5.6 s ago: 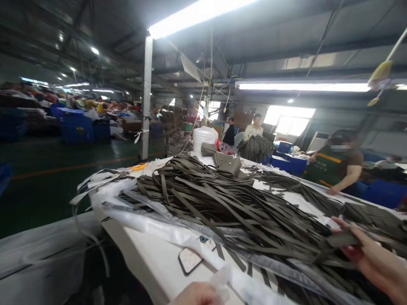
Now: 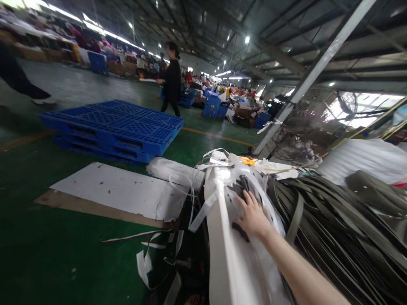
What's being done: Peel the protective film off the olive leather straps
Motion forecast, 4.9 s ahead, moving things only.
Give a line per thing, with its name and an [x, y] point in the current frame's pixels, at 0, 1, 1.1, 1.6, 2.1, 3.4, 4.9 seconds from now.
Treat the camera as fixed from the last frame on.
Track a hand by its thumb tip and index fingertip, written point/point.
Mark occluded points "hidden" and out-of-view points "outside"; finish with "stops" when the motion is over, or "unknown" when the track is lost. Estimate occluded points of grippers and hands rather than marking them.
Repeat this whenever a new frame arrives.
right hand: [243, 221]/[238, 200] outside unknown

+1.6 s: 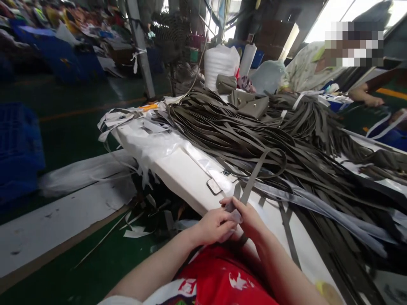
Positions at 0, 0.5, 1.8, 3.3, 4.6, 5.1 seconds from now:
olive leather strap: [249, 186] [256, 198] [284, 206] [253, 207] [279, 208] [279, 204]
translucent plastic film sleeve: [235, 217] [240, 225] [249, 220] [224, 230] hidden [262, 220]
left hand: [234, 225]/[235, 233] [244, 234]/[243, 242] [258, 225]/[253, 234] [231, 225]/[228, 232] unknown
right hand: [233, 198]/[224, 203] [247, 209]/[229, 211] [293, 200]/[264, 200] [248, 193]/[246, 205] [262, 202]/[235, 204] [280, 191]/[249, 196]

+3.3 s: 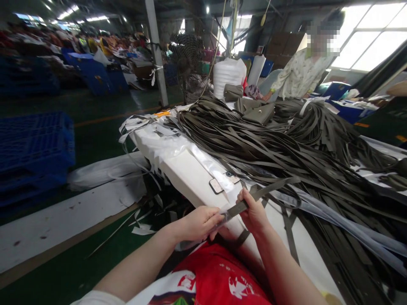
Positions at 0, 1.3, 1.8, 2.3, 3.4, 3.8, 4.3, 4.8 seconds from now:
olive leather strap: [248, 202] [271, 202] [272, 198] [293, 206] [337, 218] [372, 205] [310, 169] [275, 171]
translucent plastic film sleeve: [219, 220] hidden [254, 211] [235, 238] [269, 247] [301, 231] [253, 195] [223, 209]
right hand: [244, 188]/[242, 200] [253, 193]/[230, 197] [269, 184]/[243, 190] [292, 189]/[270, 190] [338, 198]/[314, 197] outside/[369, 163] [347, 147]/[290, 149] [296, 143]/[266, 153]

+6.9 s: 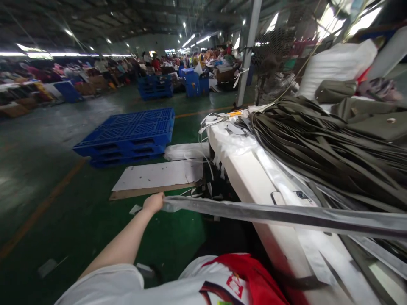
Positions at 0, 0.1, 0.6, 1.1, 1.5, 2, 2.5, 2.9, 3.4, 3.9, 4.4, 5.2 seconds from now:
olive leather strap: [312, 220] [318, 224] outside outside outside outside outside outside outside outside outside outside
translucent plastic film sleeve: [261, 213] [264, 216] [300, 251] [345, 275] [368, 279] outside [362, 275] [382, 271] [375, 262] outside [401, 258] [398, 256]

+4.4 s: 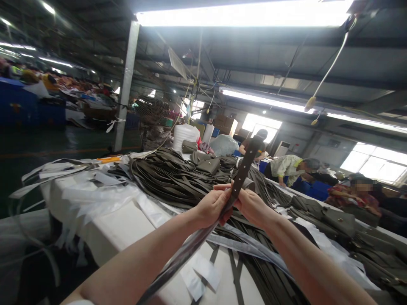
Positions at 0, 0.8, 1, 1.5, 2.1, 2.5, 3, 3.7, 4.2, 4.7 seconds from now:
olive leather strap: [213, 225] [214, 222] [218, 229] [228, 231] [254, 229] [256, 235] [235, 235] [226, 219] [236, 220] [220, 229]
translucent plastic film sleeve: [194, 244] [195, 242] [199, 245] [209, 249] [236, 245] [241, 251] [221, 249] [217, 226] [227, 227] [209, 236]
left hand: [231, 189]/[233, 211] [232, 191]/[237, 209] [235, 196]/[239, 212] [239, 197]/[242, 213] [263, 191]/[264, 210] [259, 196]/[262, 215] [250, 199]/[252, 217] [258, 177]/[258, 196] [262, 179]/[263, 198] [256, 179]/[253, 199]
right hand: [233, 182]/[219, 187] [240, 181]/[231, 180] [252, 174]/[244, 172] [257, 185]/[248, 178] [281, 165]/[265, 173] [299, 170]/[270, 177] [259, 182]/[245, 190] [261, 162]/[251, 164] [263, 169]/[254, 168] [252, 171]/[244, 169]

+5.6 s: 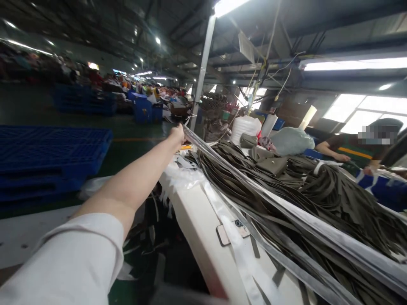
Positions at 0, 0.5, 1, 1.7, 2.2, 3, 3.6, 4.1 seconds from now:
olive leather strap: [286, 212] [255, 198] [261, 205] [277, 223] stops
translucent plastic film sleeve: [286, 212] [255, 198] [261, 205] [277, 223] stops
left hand: [181, 122]/[188, 130] [184, 136]/[184, 139] [205, 170]/[203, 166] [234, 229]/[232, 219] [229, 226]/[227, 219] [229, 229]/[228, 223] stops

